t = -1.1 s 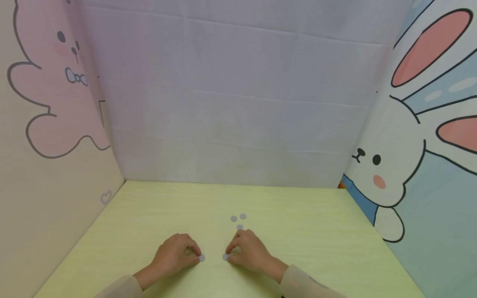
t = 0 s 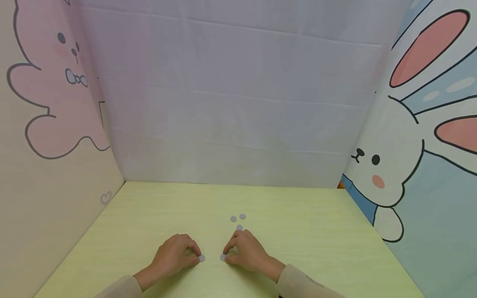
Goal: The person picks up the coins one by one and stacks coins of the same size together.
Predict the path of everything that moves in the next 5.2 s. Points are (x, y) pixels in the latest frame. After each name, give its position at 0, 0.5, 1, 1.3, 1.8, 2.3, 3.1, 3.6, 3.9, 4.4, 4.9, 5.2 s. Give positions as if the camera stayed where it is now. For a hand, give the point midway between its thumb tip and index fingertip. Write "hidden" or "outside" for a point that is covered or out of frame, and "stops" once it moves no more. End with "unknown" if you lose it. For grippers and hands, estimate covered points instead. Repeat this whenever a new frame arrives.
left hand: (199, 261) (199, 260) (199, 260) (200, 259) (208, 256) (215, 255) (220, 259) stops

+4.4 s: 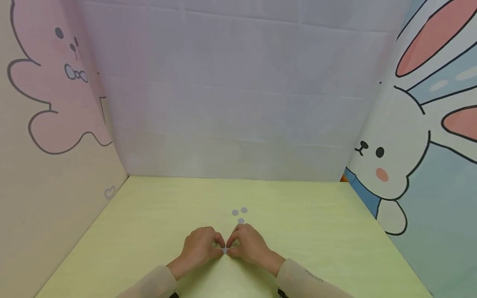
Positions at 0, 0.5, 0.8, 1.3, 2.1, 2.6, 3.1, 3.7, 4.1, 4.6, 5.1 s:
right hand: (226, 251) (226, 252) (227, 252) (235, 246) (246, 223) (247, 219) (244, 218) (242, 222) stops

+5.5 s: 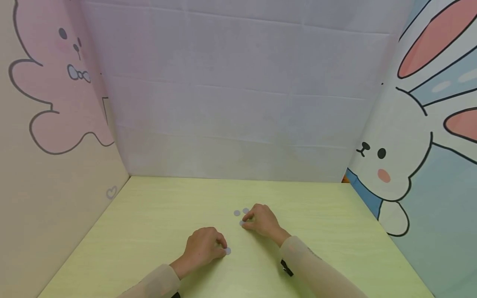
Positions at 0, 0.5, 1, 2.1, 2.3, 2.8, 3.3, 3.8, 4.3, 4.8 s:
small silver coin: (242, 223) (242, 224) (245, 229) (241, 244) (240, 245) (238, 247) (233, 248) (230, 249) stops
right hand: (241, 223) (242, 224) (245, 229) (242, 244) (242, 245) (239, 246) (235, 249) (230, 249) stops

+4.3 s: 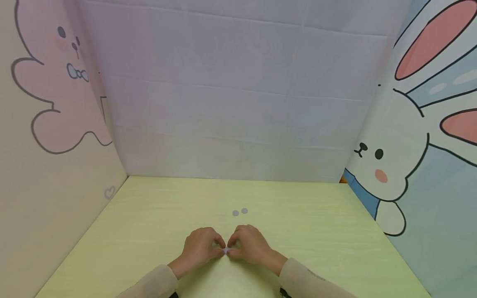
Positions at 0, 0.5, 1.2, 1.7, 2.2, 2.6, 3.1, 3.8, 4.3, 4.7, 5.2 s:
right hand: (227, 250) (229, 251) (227, 250) (227, 249) (226, 250) (226, 250) (228, 249) (236, 231) (238, 220) (237, 216) (235, 214)

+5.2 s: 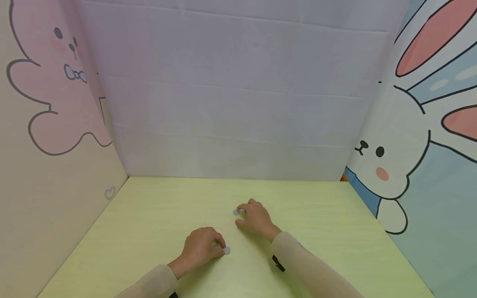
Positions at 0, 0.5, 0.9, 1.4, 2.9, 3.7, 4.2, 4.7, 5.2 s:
small silver coin: (236, 213) (236, 212) (237, 216) (241, 220) (249, 231) (251, 239) (251, 245) (252, 248) (251, 249)
right hand: (236, 215) (236, 215) (236, 217) (239, 220) (249, 232) (251, 240) (251, 245) (251, 249) (250, 249)

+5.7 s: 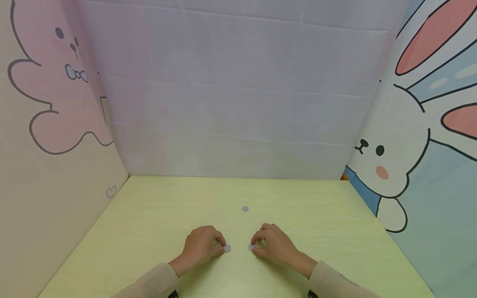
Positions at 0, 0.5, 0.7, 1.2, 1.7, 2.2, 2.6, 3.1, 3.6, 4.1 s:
left hand: (224, 251) (224, 250) (224, 250) (235, 246) (246, 249) stops
right hand: (251, 248) (251, 248) (251, 248) (252, 248) (252, 249) (252, 248) (252, 248) (253, 248) (258, 234) (254, 220)

